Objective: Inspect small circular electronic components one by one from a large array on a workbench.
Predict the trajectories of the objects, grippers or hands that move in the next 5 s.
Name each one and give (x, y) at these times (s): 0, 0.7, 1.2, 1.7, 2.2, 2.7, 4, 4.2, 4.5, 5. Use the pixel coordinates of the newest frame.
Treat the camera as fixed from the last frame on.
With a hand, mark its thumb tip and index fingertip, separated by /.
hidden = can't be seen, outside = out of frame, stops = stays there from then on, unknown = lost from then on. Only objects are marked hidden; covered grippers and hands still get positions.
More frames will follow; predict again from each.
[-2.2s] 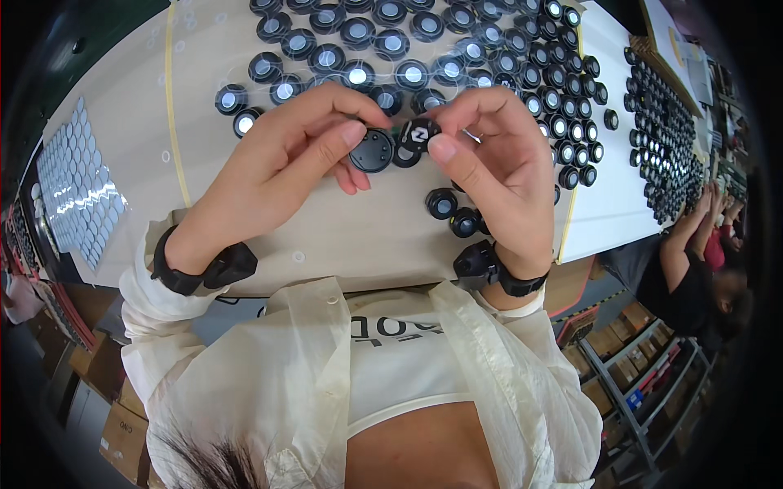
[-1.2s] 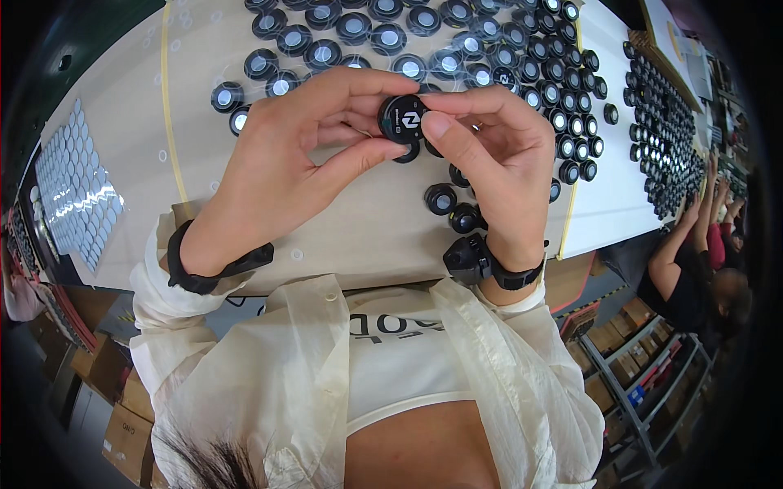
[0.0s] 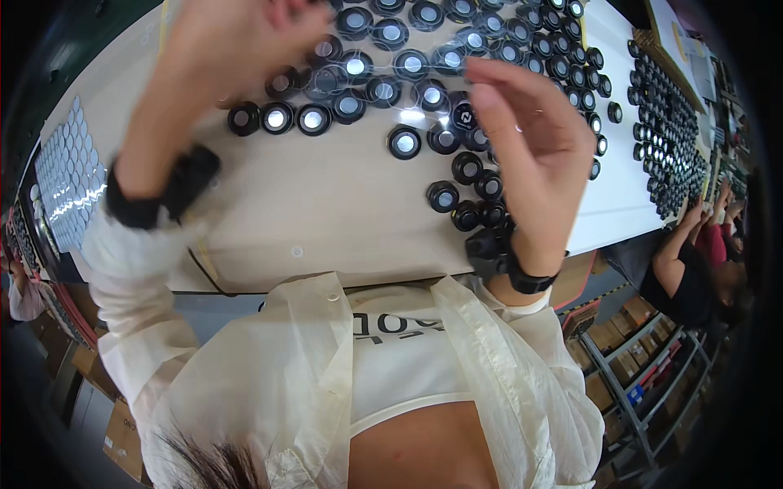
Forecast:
round black component: (411, 105) (422, 99) (435, 112) hidden hidden hidden hidden hidden hidden hidden
round black logo sticker: (416, 105) (423, 99) (439, 113) hidden hidden hidden hidden hidden hidden hidden
round black component: (442, 197) (442, 197) (442, 197) (442, 197) (442, 197) (442, 197) (401, 111) (409, 113) stops
round black logo sticker: (465, 117) (465, 117) (465, 117) (465, 117) (473, 115) (472, 112) (430, 115) (420, 114) stops
clear plastic backing sheet: (398, 76) (398, 76) (398, 76) (398, 76) (398, 76) (421, 88) hidden hidden hidden hidden
left hand: (305, 19)/outside (382, 127)/(445, 71) (418, 145)/(439, 86) outside (402, 48)/(454, 28) (431, 82)/(476, 58) (383, 149)/(401, 73) (384, 147)/(398, 71) (383, 146)/(401, 75) (384, 140)/(404, 77)
right hand: (474, 97)/(474, 69) (456, 117)/(457, 40) (448, 115)/(451, 75) (516, 95)/(514, 66) (482, 124)/(487, 103) (478, 112)/(488, 97) (449, 131)/(454, 86) (441, 126)/(439, 90) (439, 122)/(436, 91) (431, 125)/(432, 98)

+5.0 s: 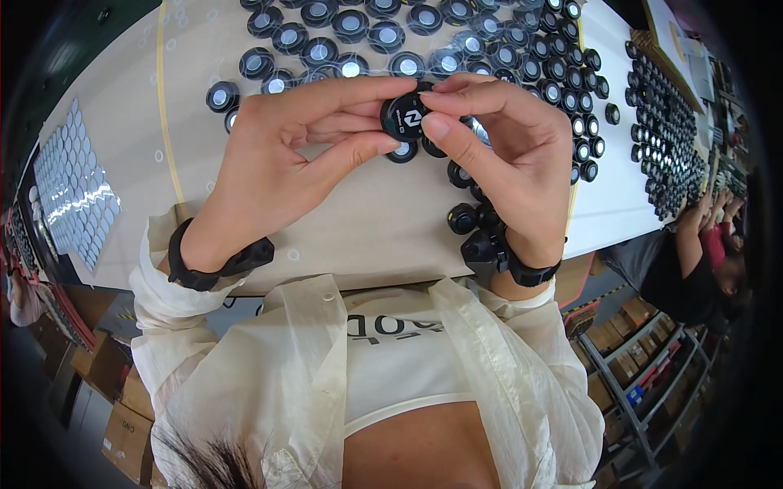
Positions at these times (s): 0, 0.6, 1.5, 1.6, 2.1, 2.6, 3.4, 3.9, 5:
round black logo sticker: hidden hidden (506, 76) (506, 76) (506, 76) (496, 78) (558, 125) (436, 99) (430, 91)
clear plastic backing sheet: hidden hidden (456, 85) (454, 84) (441, 85) (440, 91) (389, 81) stops
round black component: (462, 219) (462, 219) (445, 220) (433, 227) (412, 245) stops
round black component: hidden hidden (472, 211) (458, 212) (426, 216) stops
round black component: hidden hidden (466, 186) (450, 186) (363, 201) stops
round black component: hidden hidden (495, 188) (480, 189) (412, 189) stops
left hand: (379, 146)/(400, 82) (382, 140)/(402, 81) (419, 136)/(476, 90) (421, 130)/(473, 80) (413, 115)/(469, 75) (450, 77)/(487, 38) (447, 80)/(494, 58) (335, 183)/(380, 147) (392, 118)/(411, 53)
right hand: (427, 130)/(428, 104) (418, 128)/(417, 105) (475, 212)/(517, 133) (461, 214)/(508, 130) (474, 191)/(566, 132) (509, 73)/(508, 64) (561, 136)/(572, 119) (450, 114)/(454, 75) (446, 101)/(447, 72)

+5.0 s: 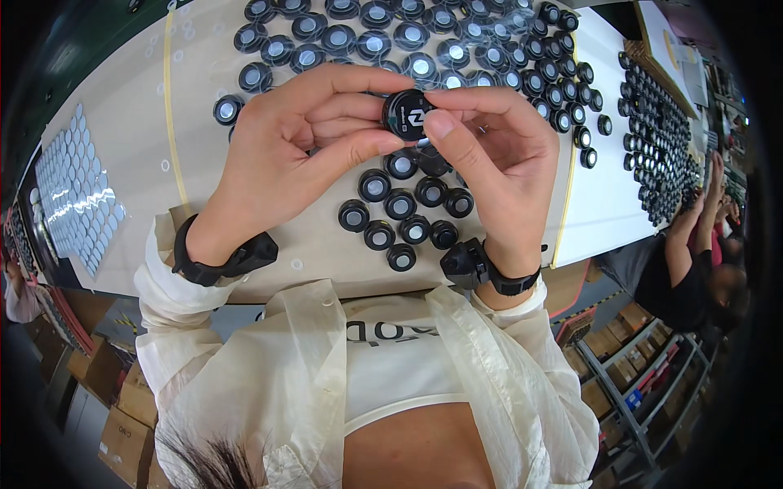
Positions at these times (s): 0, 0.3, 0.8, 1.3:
round black logo sticker: (415, 116) (413, 115) (384, 54) hidden
round black component: (406, 115) (407, 114) (383, 55) hidden
left hand: (380, 141)/(398, 78) (383, 139)/(397, 81) (354, 70)/(377, 30) outside
right hand: (429, 125)/(431, 97) (422, 126)/(423, 98) (433, 106)/(431, 74) (476, 135)/(477, 112)

